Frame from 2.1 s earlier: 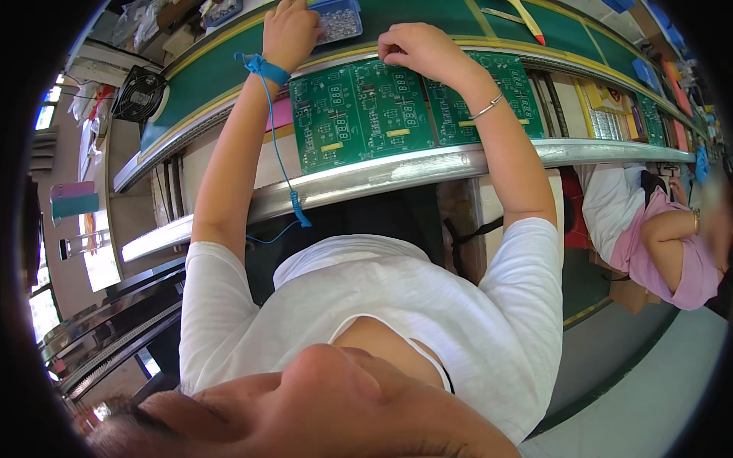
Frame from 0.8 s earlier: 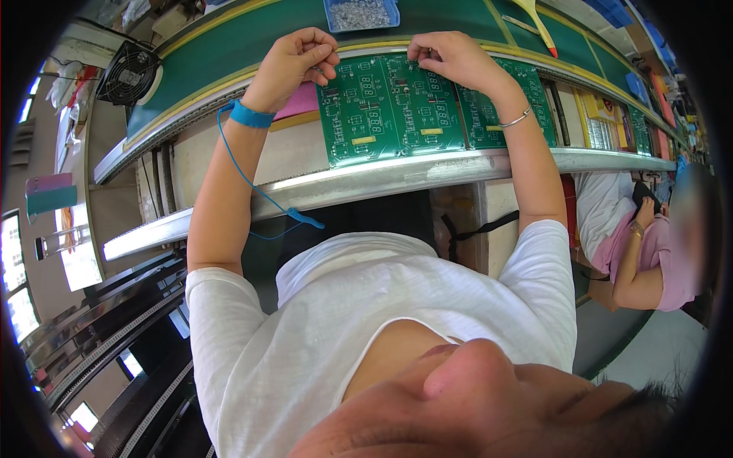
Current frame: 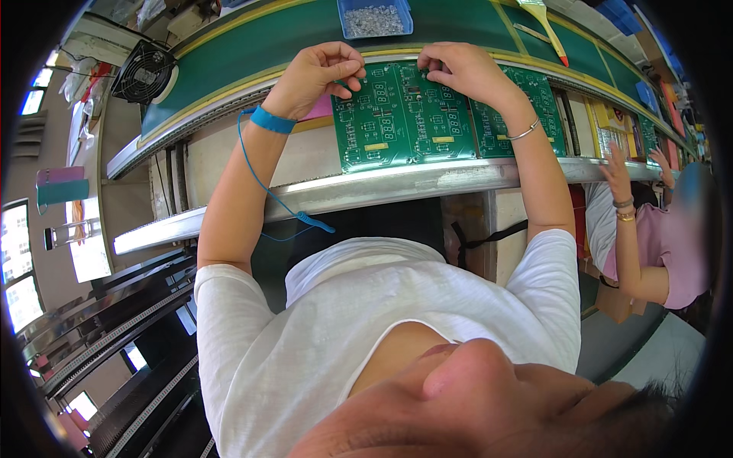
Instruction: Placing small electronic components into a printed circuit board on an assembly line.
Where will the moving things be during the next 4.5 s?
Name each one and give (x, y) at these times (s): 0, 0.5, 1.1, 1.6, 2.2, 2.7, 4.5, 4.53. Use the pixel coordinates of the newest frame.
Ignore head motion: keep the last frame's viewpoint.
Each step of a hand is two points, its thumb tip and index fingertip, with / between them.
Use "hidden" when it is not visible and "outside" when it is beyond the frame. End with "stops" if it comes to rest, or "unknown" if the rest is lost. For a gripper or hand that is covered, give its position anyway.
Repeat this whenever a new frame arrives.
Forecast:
left hand: (357, 62)/(361, 65) (358, 77)/(350, 74) (342, 76)/(332, 77) (345, 76)/(337, 77) (359, 76)/(349, 74) (361, 76)/(349, 76) (356, 58)/(352, 56) (357, 57)/(353, 55)
right hand: (432, 72)/(429, 65) (429, 69)/(427, 60) (415, 75)/(411, 63) (418, 77)/(414, 66) (432, 74)/(428, 64) (432, 68)/(427, 61) (422, 75)/(418, 65) (415, 83)/(409, 70)

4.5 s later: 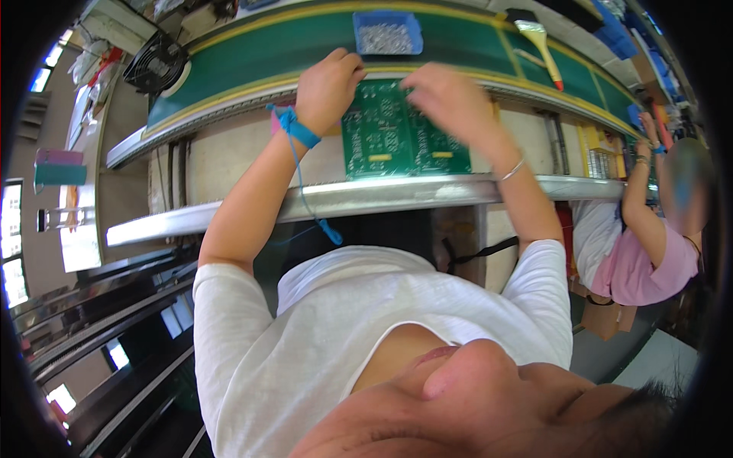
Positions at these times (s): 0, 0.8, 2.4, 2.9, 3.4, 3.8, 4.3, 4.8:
green printed circuit board: (405, 128) (572, 130) hidden hidden (609, 146) stops
green printed circuit board: hidden hidden (195, 383) (207, 380) (267, 236) (402, 155) (425, 131) (396, 130)
green printed circuit board: hidden hidden hidden hidden (337, 280) (384, 208) (270, 139) (272, 145)
left hand: (362, 73)/(359, 70) (367, 87)/(364, 81) (196, 378)/(195, 370) (224, 376)/(222, 372) (247, 332)/(252, 317) (308, 152)/(329, 145) (222, 130)/(237, 135) (224, 147)/(232, 151)
right hand: (415, 100)/(411, 87) (539, 145)/(543, 135) (365, 132)/(356, 130) (367, 138)/(360, 137) (370, 149)/(340, 150) (444, 136)/(425, 118) (469, 124)/(460, 109) (440, 118)/(431, 104)

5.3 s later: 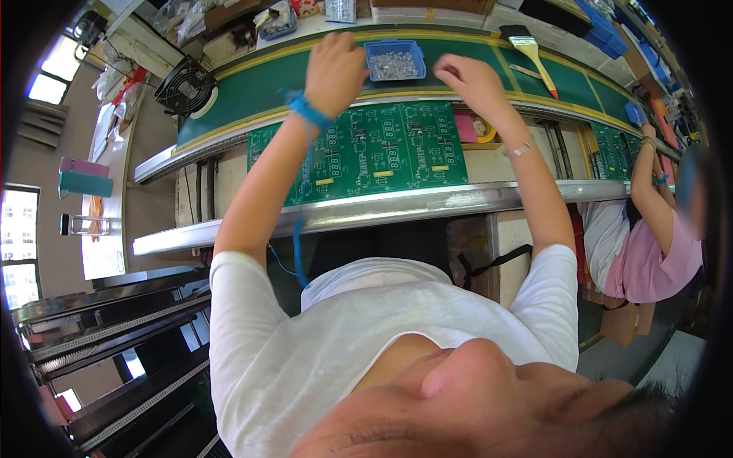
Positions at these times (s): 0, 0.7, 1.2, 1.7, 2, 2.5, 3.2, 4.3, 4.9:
left hand: (364, 72)/(362, 60) (383, 54)/(385, 53) (385, 70)/(389, 74) (381, 78)/(390, 80) (389, 87)/(395, 89) (391, 107)/(388, 103) (396, 108)/(392, 103) (395, 75)/(391, 71) (360, 86)/(363, 82)
right hand: (440, 74)/(442, 73) (403, 61)/(400, 56) (401, 58)/(399, 56) (426, 67)/(423, 62) (437, 79)/(432, 73) (444, 79)/(441, 75) (445, 85)/(444, 79) (449, 103)/(448, 101) (451, 103)/(450, 101)

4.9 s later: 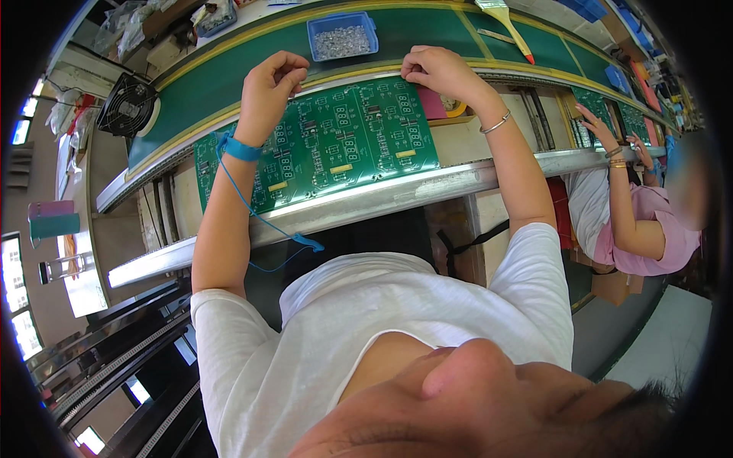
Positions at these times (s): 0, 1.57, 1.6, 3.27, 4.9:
left hand: (303, 72)/(306, 67) (329, 92)/(328, 95) (329, 92)/(328, 94) (310, 72)/(310, 74) (287, 72)/(286, 69)
right hand: (411, 76)/(410, 74) (405, 79)/(409, 77) (405, 79)/(408, 76) (389, 74)/(381, 69) (320, 19)/(320, 18)

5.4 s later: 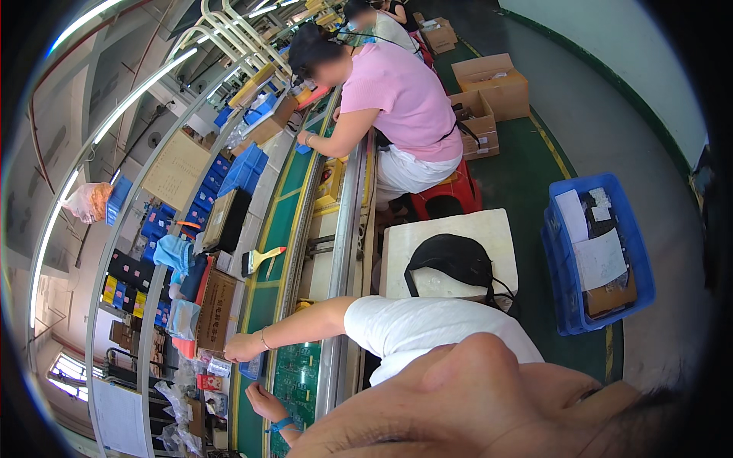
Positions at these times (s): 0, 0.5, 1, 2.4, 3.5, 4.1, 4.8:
left hand: (260, 386)/(258, 385) (261, 389)/(261, 389) (272, 384)/(275, 385) (273, 385)/(276, 382) (282, 383)/(281, 384) (257, 369)/(253, 366) (257, 362)/(254, 363)
right hand: (238, 361)/(237, 362) (270, 368)/(268, 367) (272, 375)/(267, 376) (276, 358)/(275, 358) (277, 350)/(276, 350) (280, 351)/(278, 352) (284, 353)/(283, 352)

